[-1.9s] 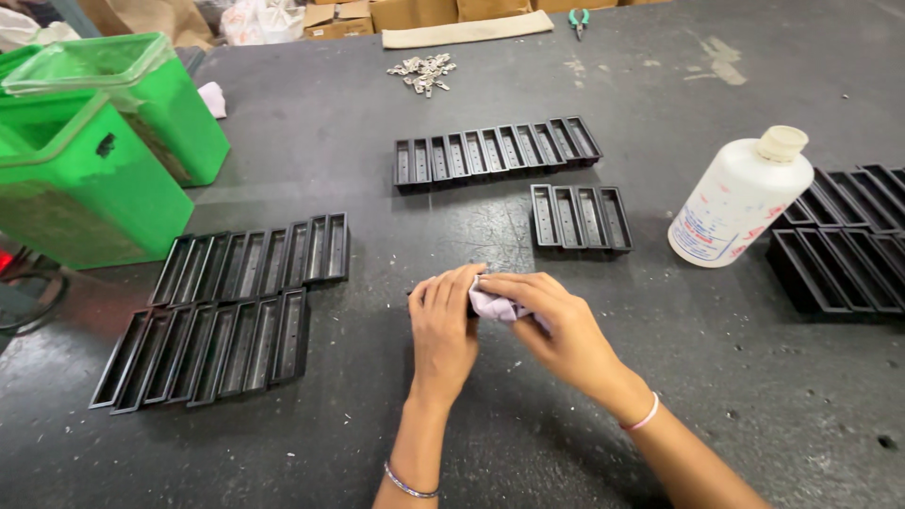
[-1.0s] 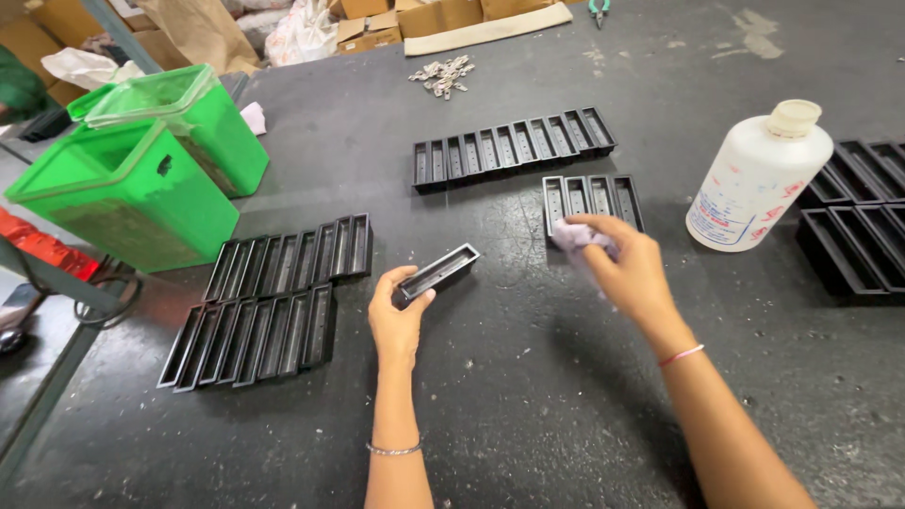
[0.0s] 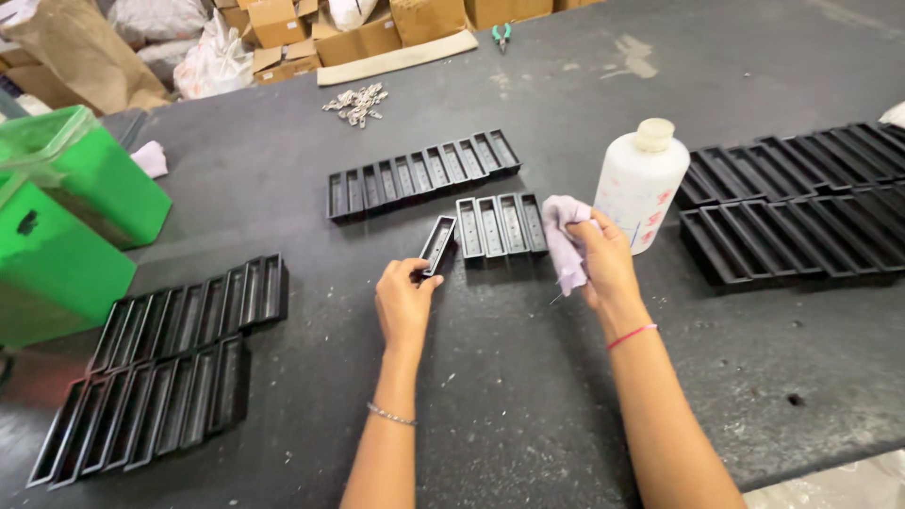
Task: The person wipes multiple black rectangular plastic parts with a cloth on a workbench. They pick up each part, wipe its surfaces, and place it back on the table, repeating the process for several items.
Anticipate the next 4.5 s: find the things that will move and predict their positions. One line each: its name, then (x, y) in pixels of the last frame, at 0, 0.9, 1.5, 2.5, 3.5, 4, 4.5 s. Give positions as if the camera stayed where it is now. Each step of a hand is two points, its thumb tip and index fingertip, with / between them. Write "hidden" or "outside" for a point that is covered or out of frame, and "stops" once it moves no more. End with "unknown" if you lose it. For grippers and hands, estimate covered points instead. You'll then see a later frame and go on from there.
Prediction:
lilac cloth: (564, 240) (577, 224) (528, 260) (470, 292) (425, 347) (408, 369) (395, 414)
black rectangular plastic part: (437, 247) (447, 231) stops
black rectangular plastic part: (274, 287) (268, 279) (390, 315) (410, 342) (363, 332) (382, 332) (367, 332)
left hand: (439, 279)/(424, 265) (316, 288)/(285, 279) (376, 314)/(372, 305) (425, 291)/(445, 288) (367, 283)/(388, 280) (387, 288)/(403, 279) (367, 288)/(386, 285)
right hand: (570, 226)/(563, 204) (580, 213)/(572, 195) (528, 242)/(519, 229) (473, 287)/(467, 257) (463, 341)/(414, 331) (445, 362)/(401, 360) (423, 406)/(380, 412)

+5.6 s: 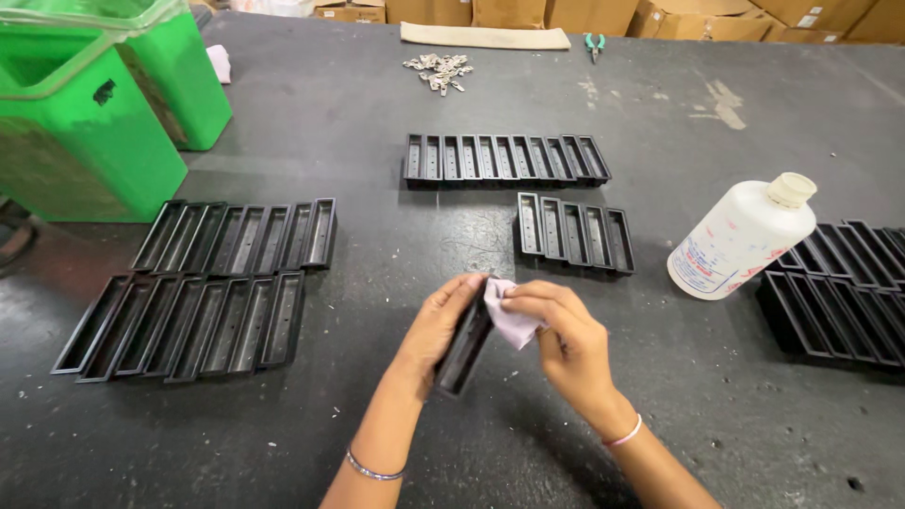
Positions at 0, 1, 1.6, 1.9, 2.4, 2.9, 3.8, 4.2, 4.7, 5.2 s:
lilac cloth: (511, 312) (516, 308) (434, 363) (505, 305) (409, 435) (415, 425) (478, 382) (532, 301) (511, 307) (442, 376)
black rectangular plastic part: (465, 339) (461, 331) (436, 314) (466, 342) (408, 309) (410, 306) (438, 293) (475, 325) (484, 342) (440, 311)
left hand: (473, 279)/(490, 283) (457, 284)/(483, 290) (427, 271)/(453, 257) (463, 289)/(491, 276) (393, 263)/(415, 244) (389, 263)/(409, 245) (400, 257)/(438, 252) (462, 276)/(493, 281) (472, 281)/(501, 281) (419, 260)/(454, 258)
right hand: (535, 324)/(509, 307) (529, 313)/(521, 281) (454, 378)/(441, 353) (511, 323)/(513, 290) (440, 442)/(404, 433) (446, 423)/(412, 408) (486, 374)/(465, 352) (542, 299)/(534, 272) (526, 317)/(513, 288) (468, 382)/(445, 367)

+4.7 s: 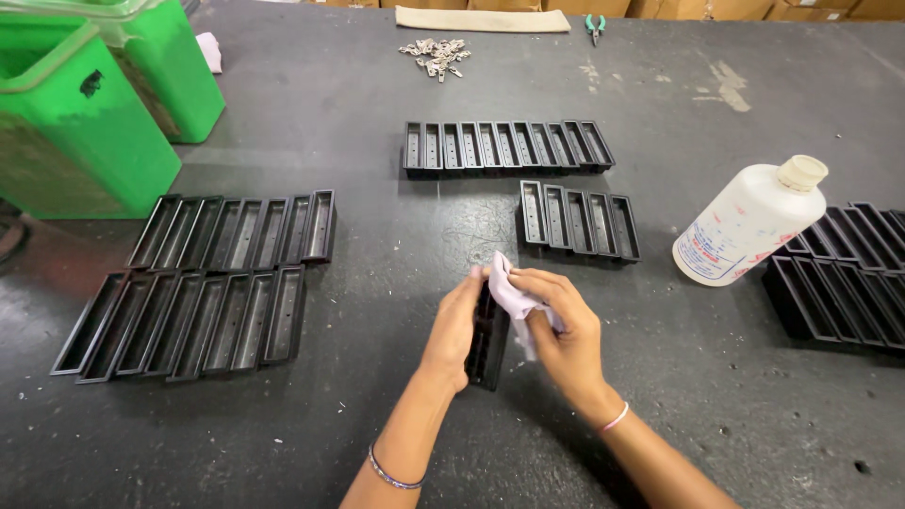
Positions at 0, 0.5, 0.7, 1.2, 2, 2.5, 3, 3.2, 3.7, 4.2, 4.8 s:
lilac cloth: (516, 298) (447, 369) (497, 299) (434, 415) (456, 340) (455, 328) (463, 336) (456, 338) (498, 324) (530, 297) (454, 373)
black rectangular plastic part: (488, 334) (443, 303) (488, 337) (419, 295) (422, 293) (420, 303) (398, 295) (412, 294) (405, 288) (451, 304) (463, 311)
left hand: (475, 272)/(505, 272) (421, 252)/(456, 249) (477, 272)/(507, 273) (393, 246)/(425, 248) (374, 266)/(418, 270) (377, 290)/(422, 285) (345, 288)/(377, 273) (359, 286)/(400, 276) (357, 258)/(395, 245) (426, 256)/(464, 258) (450, 265)/(464, 285)
right hand: (531, 308)/(518, 279) (474, 374)/(450, 361) (525, 313)/(506, 294) (474, 408)/(434, 408) (484, 357)/(460, 334) (477, 353)/(459, 323) (483, 357)/(466, 328) (479, 359)/(461, 325) (505, 326)/(496, 292) (538, 294)/(527, 262) (481, 373)/(449, 359)

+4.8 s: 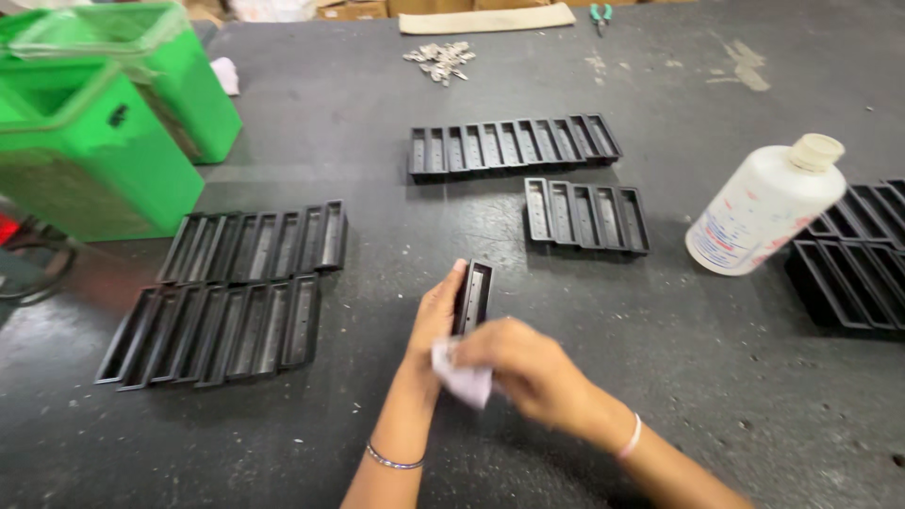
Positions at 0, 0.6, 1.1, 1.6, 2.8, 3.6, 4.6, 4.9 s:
lilac cloth: (464, 372) (553, 290) (612, 249) (624, 243) (620, 236) (599, 257) (532, 301) (536, 309)
black rectangular plastic part: (472, 311) (438, 309) (422, 305) (438, 270) (520, 208) stops
black rectangular plastic part: (332, 235) (332, 235) (332, 235) (332, 235) (332, 235) (474, 287) (502, 324) (510, 330)
left hand: (461, 266)/(476, 285) (421, 257)/(453, 276) (394, 260)/(441, 257) (397, 265)/(386, 245) (326, 235)/(310, 231) (445, 280)/(427, 257) (475, 273)/(499, 278) (490, 279)/(503, 279)
right hand: (492, 372)/(458, 358) (560, 279)/(541, 253) (614, 236)/(620, 214) (629, 231)/(636, 210) (622, 228)/(633, 205) (605, 239)/(598, 225) (529, 291)/(524, 276) (523, 296)/(520, 279)

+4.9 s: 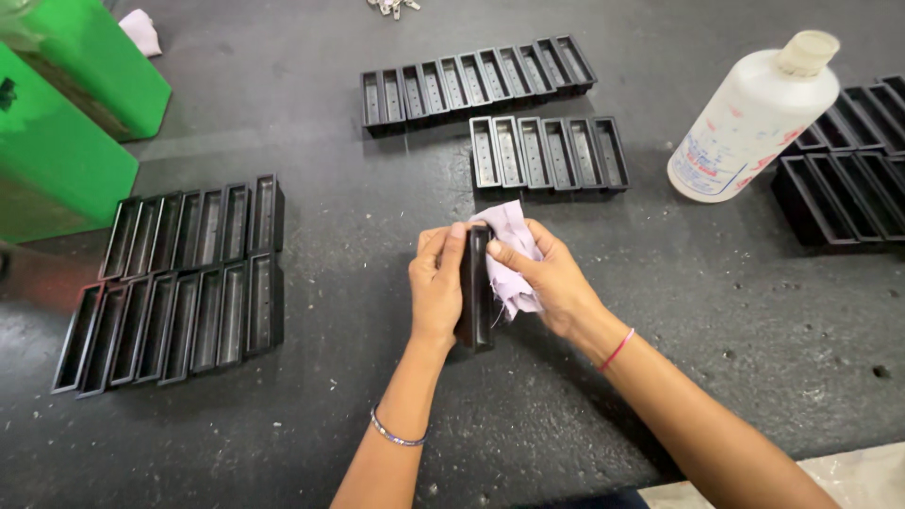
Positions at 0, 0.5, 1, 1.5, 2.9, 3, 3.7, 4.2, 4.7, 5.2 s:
lilac cloth: (511, 259) (498, 272) (466, 324) (514, 258) (512, 254) (517, 254) (519, 253) (495, 273) (483, 303) (478, 311)
black rectangular plastic part: (478, 287) (462, 282) (400, 265) (410, 269) (402, 226) (402, 220) (416, 220) (433, 251) (424, 253) (439, 253)
left hand: (459, 232)/(474, 231) (438, 228)/(457, 226) (354, 227)/(379, 223) (394, 225)/(417, 224) (377, 238)/(405, 205) (376, 239)/(406, 201) (403, 226)/(433, 213) (398, 230)/(446, 227) (387, 235)/(432, 232) (402, 238)/(427, 218)
right hand: (495, 246)/(492, 228) (477, 265)/(484, 248) (441, 323)/(447, 301) (505, 239)/(492, 231) (531, 234)/(517, 223) (533, 231)/(535, 217) (524, 244)/(517, 230) (496, 264)/(486, 241) (473, 295)/(458, 273) (462, 312)/(474, 299)

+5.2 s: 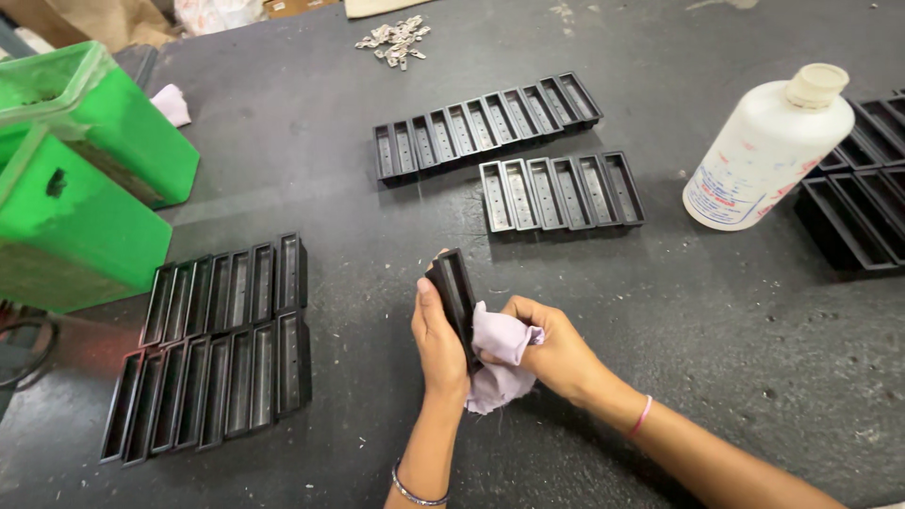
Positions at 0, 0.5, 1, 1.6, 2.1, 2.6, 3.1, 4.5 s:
lilac cloth: (501, 353) (540, 295) (491, 357) (491, 349) (492, 366) (493, 367) (509, 336) (534, 298)
black rectangular plastic part: (457, 304) (502, 334) (435, 307) (413, 306) (430, 306) (433, 307) (428, 309) (476, 353)
left hand: (420, 285)/(444, 261) (472, 290)/(499, 277) (397, 295)/(427, 287) (364, 294)/(389, 270) (387, 302)/(403, 280) (390, 306)/(402, 281) (395, 284)/(426, 263) (485, 304)/(486, 314)
right hand: (484, 355)/(496, 341) (520, 295)/(539, 283) (478, 355)/(491, 344) (485, 341)/(486, 323) (472, 368)/(489, 347) (472, 369)/(489, 347) (497, 320)/(501, 303) (523, 298)/(535, 288)

